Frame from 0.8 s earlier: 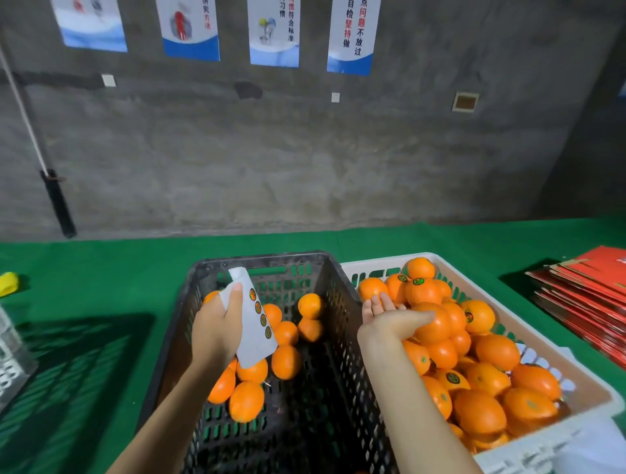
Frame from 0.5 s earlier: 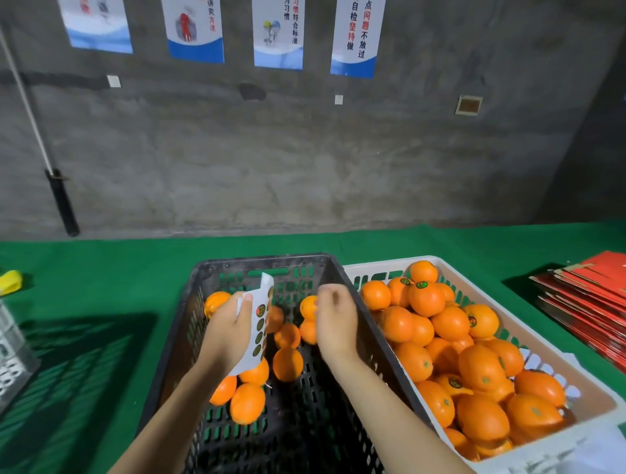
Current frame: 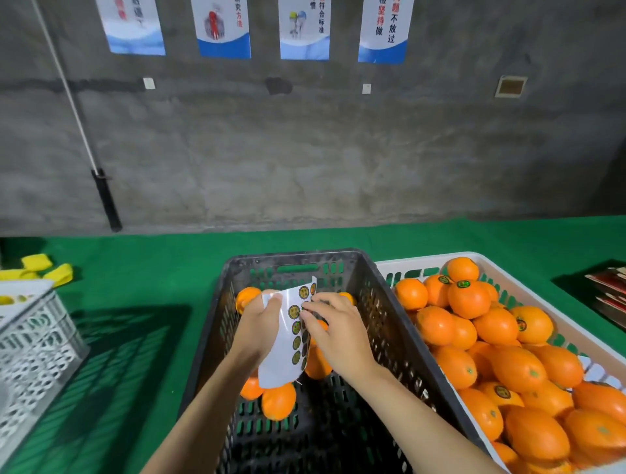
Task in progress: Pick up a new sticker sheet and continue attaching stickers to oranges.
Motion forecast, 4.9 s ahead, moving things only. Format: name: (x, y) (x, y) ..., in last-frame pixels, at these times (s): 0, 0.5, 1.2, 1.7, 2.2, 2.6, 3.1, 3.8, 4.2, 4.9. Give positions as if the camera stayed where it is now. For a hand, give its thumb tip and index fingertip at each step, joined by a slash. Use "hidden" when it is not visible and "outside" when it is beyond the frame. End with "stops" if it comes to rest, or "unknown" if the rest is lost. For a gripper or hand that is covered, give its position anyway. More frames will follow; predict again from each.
white sheet of round stickers: (289, 332) (289, 329) (287, 342) (281, 324) (266, 319) (265, 322) (267, 324) (258, 292) (270, 297) (287, 305)
orange: (279, 401) (279, 401) (279, 401) (279, 401) (279, 401) (274, 399) (276, 400) (332, 304) (397, 260) (396, 278)
left hand: (276, 295)/(291, 309) (291, 296)/(299, 308) (290, 305)/(281, 330) (265, 302)/(259, 321) (253, 298)/(247, 319) (256, 303)/(253, 322) (258, 304)/(257, 320) (253, 297)/(256, 311) (263, 300)/(261, 317) (277, 305)/(274, 325)
right hand: (305, 311)/(303, 300) (296, 318)/(300, 303) (300, 315)/(296, 331) (309, 316)/(313, 338) (296, 379)/(287, 381) (284, 401)/(288, 401) (285, 424)/(271, 377) (328, 286)/(330, 312) (416, 255)/(368, 256) (313, 294)/(318, 279)

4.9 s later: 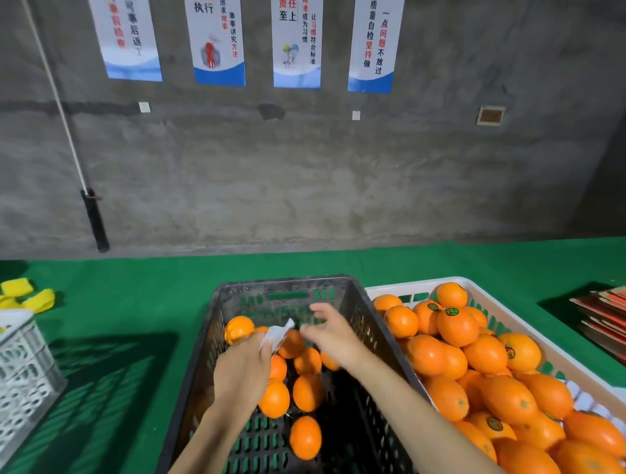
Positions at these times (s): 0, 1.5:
white sheet of round stickers: (277, 336) outside
left hand: (267, 336)/(264, 357) outside
right hand: (303, 324)/(308, 307) outside

